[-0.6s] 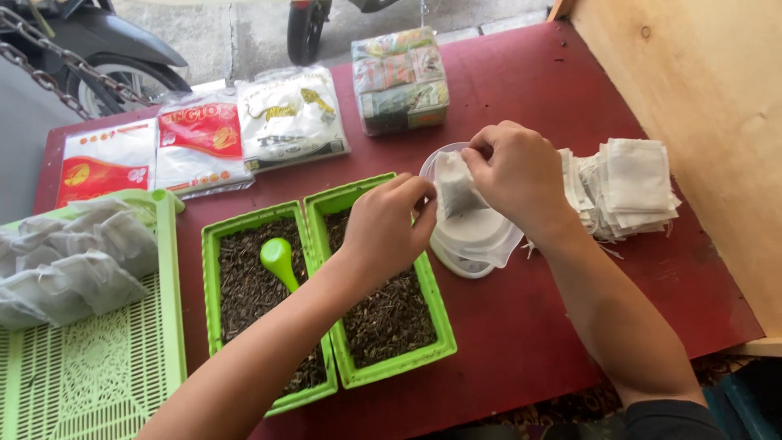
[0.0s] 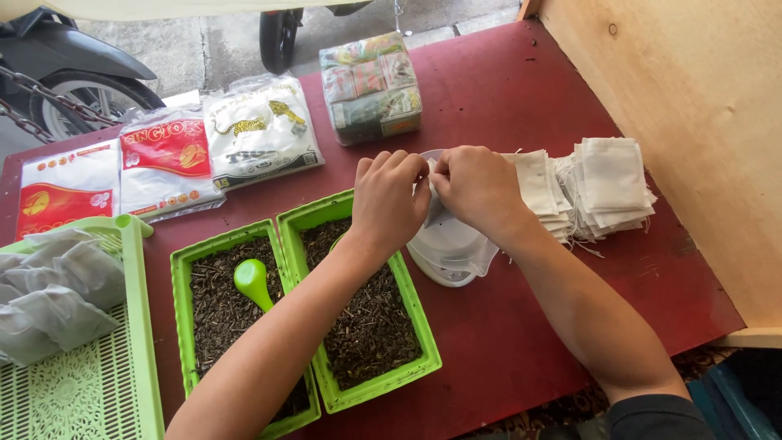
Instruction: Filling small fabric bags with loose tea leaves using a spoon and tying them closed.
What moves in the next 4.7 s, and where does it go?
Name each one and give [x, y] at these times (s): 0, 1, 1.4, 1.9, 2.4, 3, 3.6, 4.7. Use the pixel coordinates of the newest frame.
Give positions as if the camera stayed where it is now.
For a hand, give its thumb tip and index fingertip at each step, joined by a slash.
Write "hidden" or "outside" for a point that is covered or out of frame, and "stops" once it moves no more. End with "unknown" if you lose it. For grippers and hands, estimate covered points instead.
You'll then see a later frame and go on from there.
filled white fabric tea bag: [434, 204] [304, 331] [268, 339] [250, 339] [87, 410] outside [14, 345] [41, 317]
left hand: [423, 182]/[422, 178] [325, 280]/[329, 277] [266, 301]/[280, 304] [273, 291]/[275, 308] [153, 314]/[165, 310] [6, 345]/[12, 345] [23, 315]/[35, 313] [106, 323]/[112, 325]
right hand: [440, 173]/[438, 178] [337, 289]/[329, 266] [293, 297]/[295, 294] [282, 303]/[279, 294] [195, 302]/[193, 303] outside [43, 297]/[40, 293] [89, 318]/[96, 309]

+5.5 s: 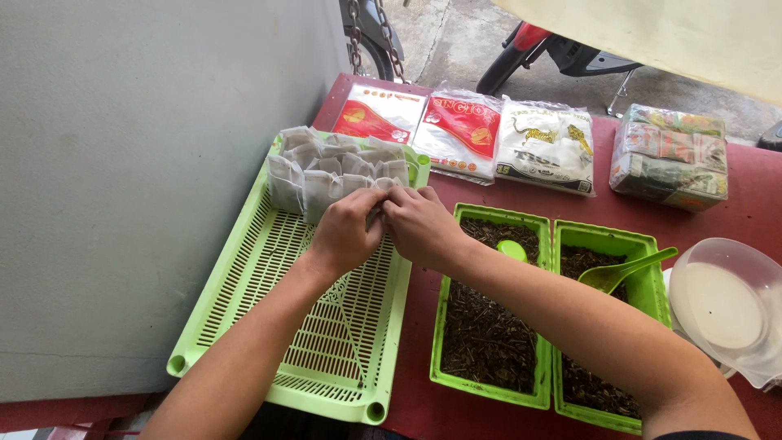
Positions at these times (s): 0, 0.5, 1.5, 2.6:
filled white fabric tea bag: [386, 192] [389, 191] [531, 217] hidden
left hand: [382, 211]/[391, 199] [382, 225]/[385, 212] outside outside
right hand: [388, 230]/[389, 217] [390, 244]/[384, 217] outside outside

